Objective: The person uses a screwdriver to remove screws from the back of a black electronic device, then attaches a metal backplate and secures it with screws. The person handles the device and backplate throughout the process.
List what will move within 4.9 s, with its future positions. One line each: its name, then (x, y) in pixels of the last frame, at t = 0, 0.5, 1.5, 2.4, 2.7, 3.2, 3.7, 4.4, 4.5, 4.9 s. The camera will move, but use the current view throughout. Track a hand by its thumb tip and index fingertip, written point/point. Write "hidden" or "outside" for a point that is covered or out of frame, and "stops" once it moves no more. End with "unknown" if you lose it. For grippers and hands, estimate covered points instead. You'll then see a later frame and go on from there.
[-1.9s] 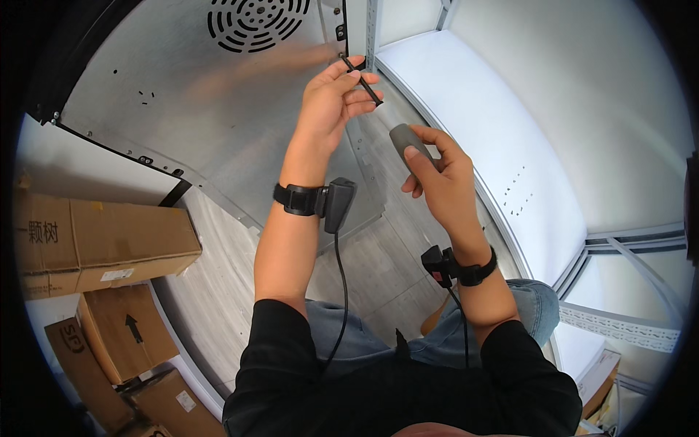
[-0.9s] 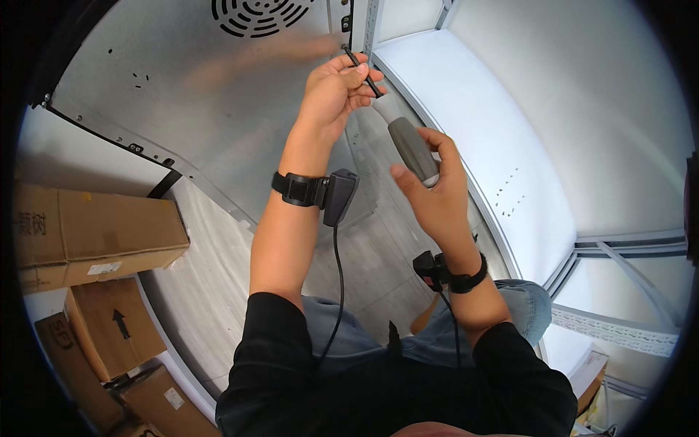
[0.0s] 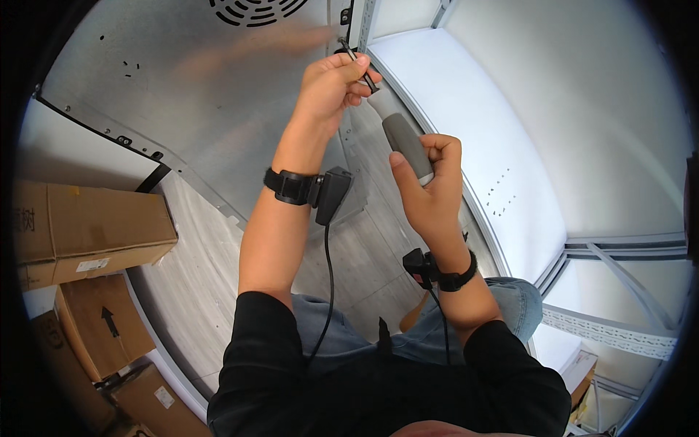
grey-handled screwdriver: (389, 111) (387, 112) (503, 169) (529, 186) (514, 174) (453, 172) (388, 201) (258, 252) (242, 248) (197, 225)
small dark screw: hidden hidden hidden hidden (480, 137) (385, 136) (310, 164) (212, 197) (200, 185) (174, 143)
left hand: (364, 58)/(368, 64) (355, 56)/(361, 48) (489, 125)/(487, 117) (489, 160)/(488, 157) (475, 133)/(478, 136) (379, 136)/(387, 137) (302, 163)/(308, 165) (206, 194)/(214, 194) (194, 183)/(203, 182) (167, 149)/(182, 143)
right hand: (400, 148)/(417, 145) (402, 143)/(389, 162) (506, 185)/(501, 185) (529, 198)/(530, 198) (518, 190)/(519, 183) (469, 191)/(464, 174) (410, 227)/(404, 199) (271, 284)/(278, 254) (253, 283)/(263, 252) (204, 268)/(220, 240)

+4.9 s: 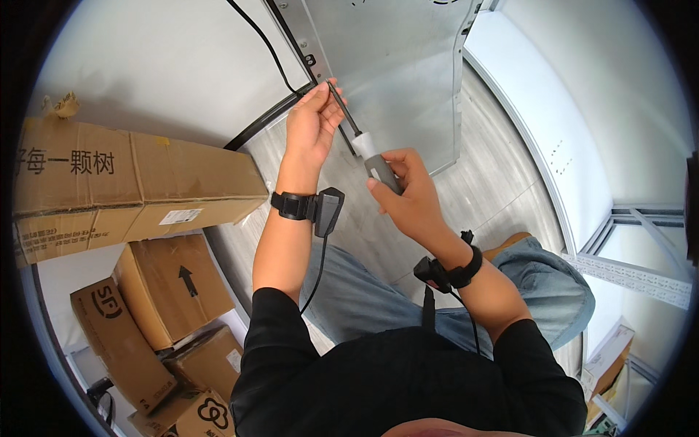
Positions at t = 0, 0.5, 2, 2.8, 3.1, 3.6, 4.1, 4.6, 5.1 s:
grey-handled screwdriver: (365, 145) (355, 137) (356, 137) (358, 133) (359, 132) (356, 132) (368, 143) (572, 132) (589, 172)
left hand: (321, 86)/(334, 83) (313, 82)/(323, 80) (326, 88)/(338, 90) (327, 87)/(340, 87) (329, 86)/(337, 92) (327, 92)/(334, 79) (339, 99)/(340, 88) (511, 113)/(511, 109) (559, 157)/(556, 153)
right hand: (371, 182)/(383, 161) (363, 171)/(374, 154) (376, 161)/(368, 171) (392, 152)/(366, 181) (381, 162)/(382, 163) (374, 164)/(366, 176) (391, 174)/(381, 175) (590, 150)/(584, 141) (594, 183)/(589, 179)

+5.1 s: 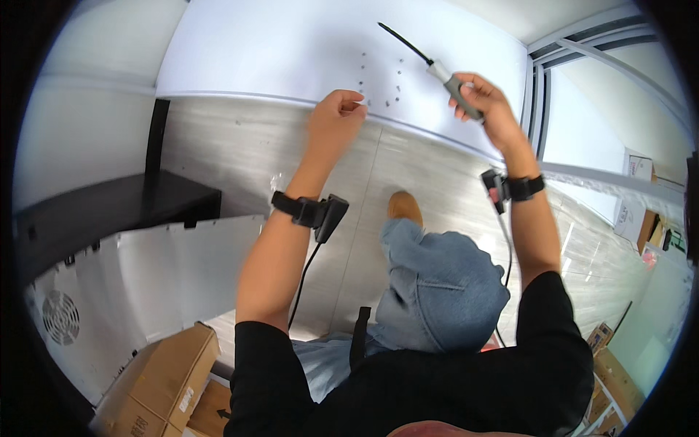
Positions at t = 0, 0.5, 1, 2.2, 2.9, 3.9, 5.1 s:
grey-handled screwdriver: (440, 72) (443, 94) (401, 90) (168, 182) (137, 252) (177, 249) (172, 250)
small dark screw: hidden hidden (326, 73) (143, 221) (101, 261) (133, 217) (134, 217)
left hand: (363, 107)/(360, 100) (392, 70)/(387, 65) (320, 73)/(324, 72) (144, 226)/(142, 221) (99, 268)/(99, 258) (135, 221)/(142, 211) (135, 222)/(140, 212)
right hand: (461, 85)/(450, 79) (458, 104)/(449, 102) (421, 97)/(411, 90) (171, 166)/(185, 162) (158, 268)/(151, 235) (201, 267)/(196, 247) (185, 264)/(192, 240)

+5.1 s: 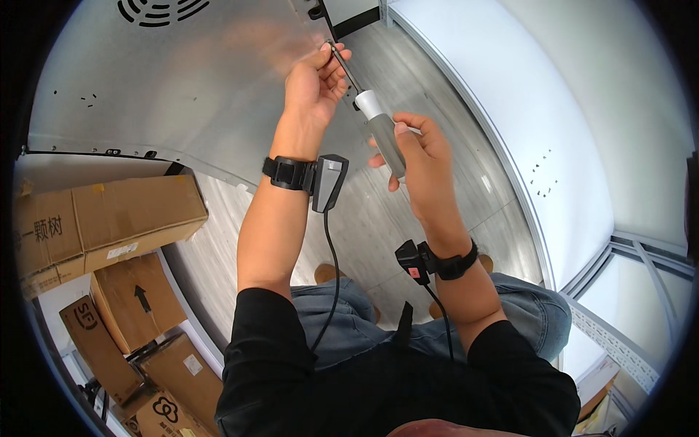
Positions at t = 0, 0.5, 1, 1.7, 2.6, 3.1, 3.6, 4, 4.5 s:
grey-handled screwdriver: (370, 107) (368, 105) (371, 106) (370, 109) (371, 116) (388, 118) (484, 150) (535, 224) (536, 229)
left hand: (325, 47)/(339, 47) (324, 47)/(338, 46) (324, 47)/(340, 46) (326, 47)/(339, 47) (327, 44)/(337, 46) (329, 50)/(340, 50) (458, 107)/(462, 110) (527, 189)/(525, 178) (531, 190)/(526, 185)
right hand: (385, 132)/(392, 122) (386, 125)/(388, 123) (388, 124)/(387, 121) (371, 132)/(384, 117) (385, 136)/(389, 126) (406, 134)/(404, 124) (482, 172)/(490, 163) (527, 232)/(531, 233) (527, 238)/(532, 239)

